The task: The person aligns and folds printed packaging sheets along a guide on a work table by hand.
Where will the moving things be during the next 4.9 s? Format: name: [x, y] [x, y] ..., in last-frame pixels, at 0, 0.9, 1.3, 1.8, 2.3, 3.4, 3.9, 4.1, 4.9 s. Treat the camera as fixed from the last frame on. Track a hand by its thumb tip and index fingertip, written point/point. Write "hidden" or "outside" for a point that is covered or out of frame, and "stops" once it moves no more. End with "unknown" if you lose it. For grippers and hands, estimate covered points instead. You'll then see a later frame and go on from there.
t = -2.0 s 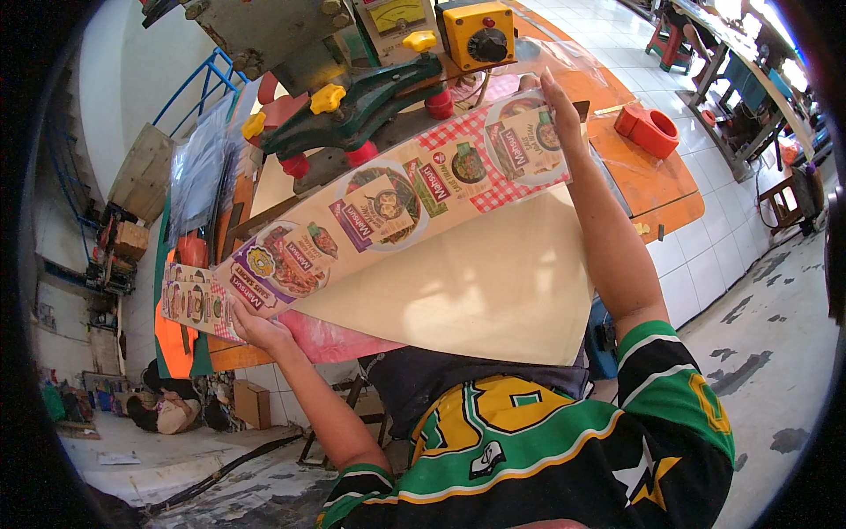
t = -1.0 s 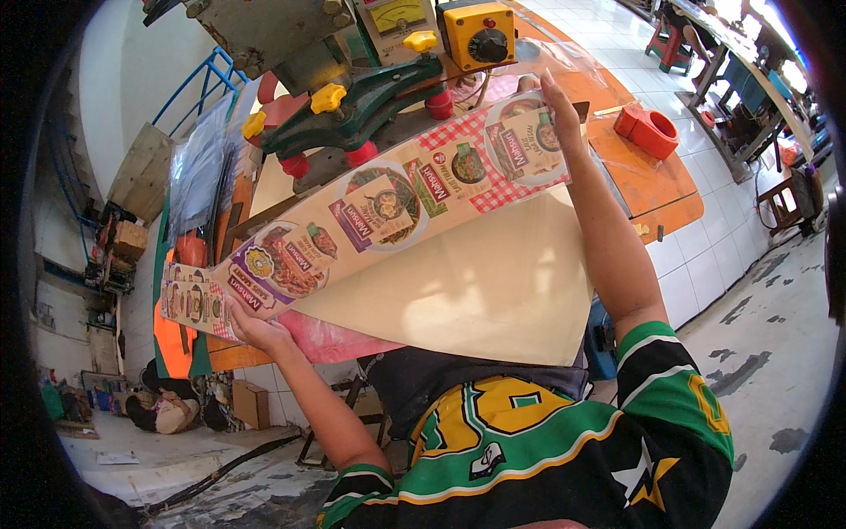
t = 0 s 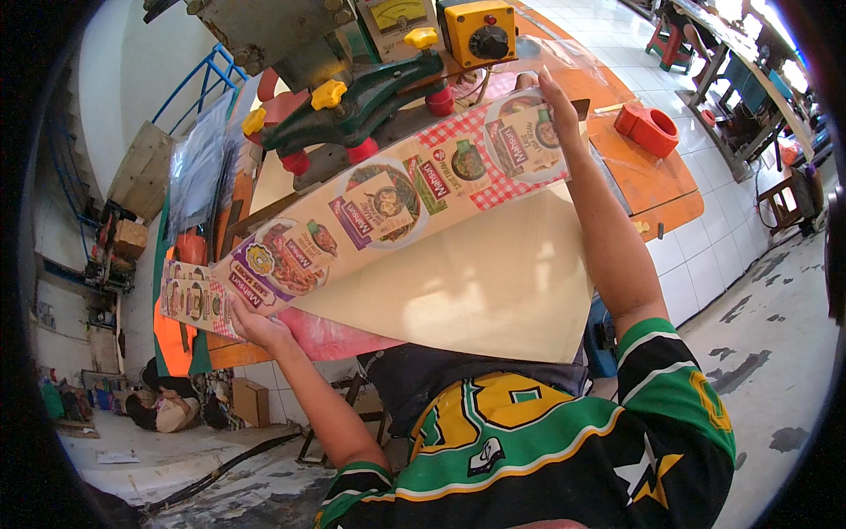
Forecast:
printed packaging sheet: [399, 197] [397, 209] [393, 218] [401, 301] [357, 250] [286, 318] [219, 305] [219, 297] [228, 278]
stack of printed packaging sheets: [196, 296] [196, 296] [196, 296] [196, 296] [196, 296] [196, 296] [196, 296] [202, 294] [225, 289]
left hand: [231, 296]/[234, 285] [228, 300]/[227, 290] [226, 315]/[226, 299] [238, 359]/[244, 335] [228, 386]/[233, 351] [257, 348]/[251, 325] [191, 310]/[188, 307] [200, 304]/[193, 304] [201, 286]/[199, 290]
right hand: [542, 73]/[524, 87] [532, 96]/[520, 115] [534, 114]/[508, 121] [548, 163]/[543, 168] [535, 118]/[519, 114] [470, 237]/[455, 242] [466, 237]/[452, 243] [468, 234]/[454, 240] [469, 231]/[455, 235]

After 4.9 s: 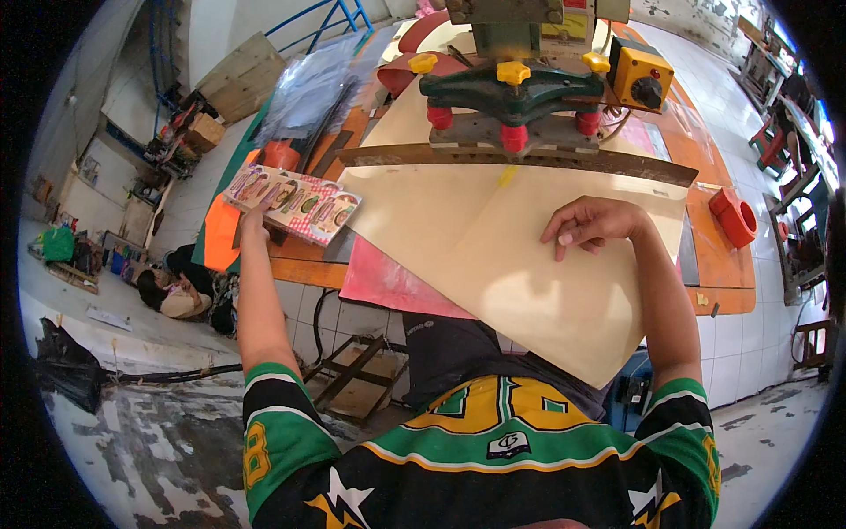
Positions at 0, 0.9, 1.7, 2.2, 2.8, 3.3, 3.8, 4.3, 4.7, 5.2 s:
printed packaging sheet: [291, 204] [286, 195] [426, 202] [396, 192] [437, 191] [479, 173] [502, 211] [504, 213] [506, 210] [510, 195]
stack of printed packaging sheets: [292, 212] [289, 200] [448, 141] [434, 132] [459, 189] [487, 188] [508, 211] [509, 212] [520, 208] [521, 194]
left hand: [261, 202]/[256, 205] [256, 215]/[262, 208] [396, 230]/[366, 209] [370, 230]/[337, 208] [287, 246]/[291, 227] [273, 256]/[286, 230] [311, 234]/[314, 219] [329, 231]/[329, 211] [323, 233]/[326, 220] [324, 207]/[328, 198]
right hand: [562, 243]/[546, 243] [561, 246]/[543, 243] [596, 213]/[552, 183] [585, 229]/[539, 187] [604, 158]/[584, 146] [654, 149]/[641, 133] [654, 184]/[641, 160] [649, 188]/[643, 160] [648, 190]/[641, 173] [652, 190]/[651, 181]

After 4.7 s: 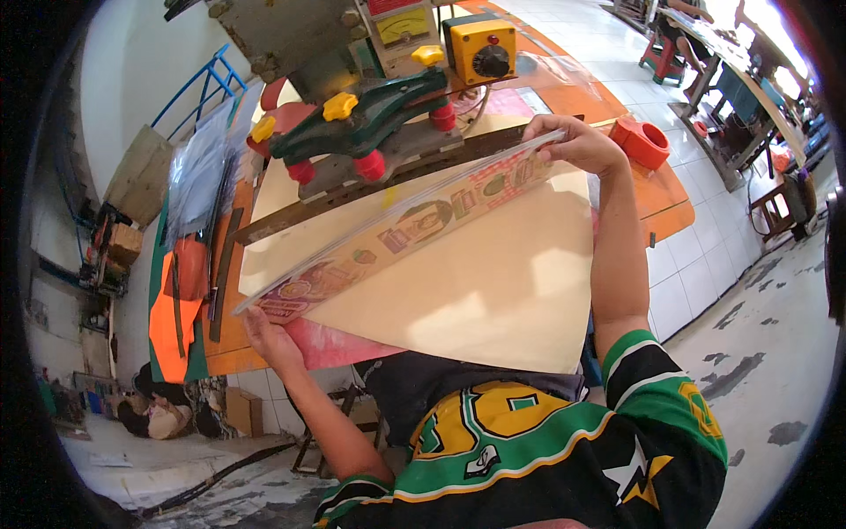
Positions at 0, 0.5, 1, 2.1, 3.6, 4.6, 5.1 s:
printed packaging sheet: [403, 231] [403, 216] [411, 213] [410, 210] stops
stack of printed packaging sheets: [403, 231] [403, 216] [411, 213] [410, 210] stops
left hand: [254, 309]/[254, 294] [246, 284]/[248, 274] [271, 275]/[271, 265] [276, 272]/[274, 260] [281, 271]/[278, 265] [281, 271]/[276, 266] [274, 270]/[280, 268]
right hand: [542, 157]/[530, 143] [546, 156]/[544, 147] [551, 149]/[545, 145] [558, 134]/[544, 140] [545, 149]/[539, 140] [549, 145]/[544, 135] [556, 135]/[544, 135]

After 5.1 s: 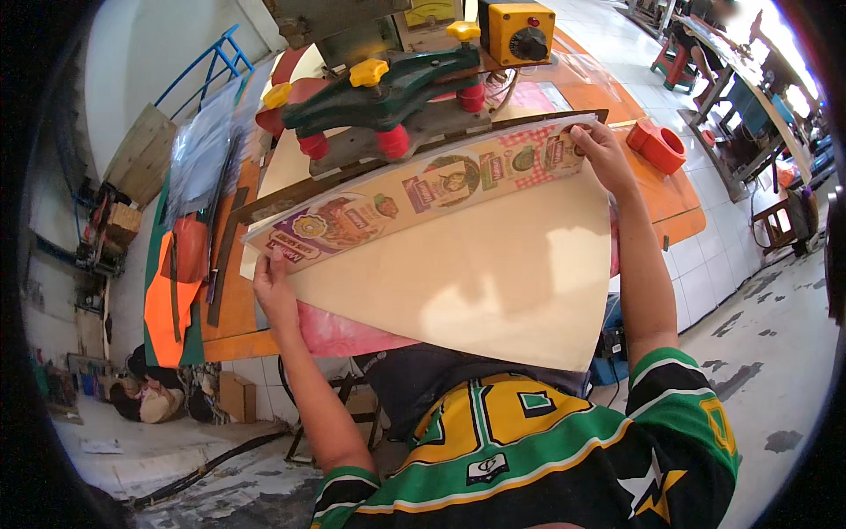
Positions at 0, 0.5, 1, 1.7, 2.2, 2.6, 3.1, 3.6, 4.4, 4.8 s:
left hand: [277, 252]/[283, 251] [280, 249]/[282, 246] [280, 250]/[284, 250] [263, 259]/[262, 255] [262, 261]/[260, 256] [265, 259]/[265, 257] [265, 257]/[265, 264] stops
right hand: [575, 129]/[562, 128] [575, 128]/[560, 130] [574, 128]/[557, 130] [585, 121]/[571, 129] [604, 110]/[595, 133] stops

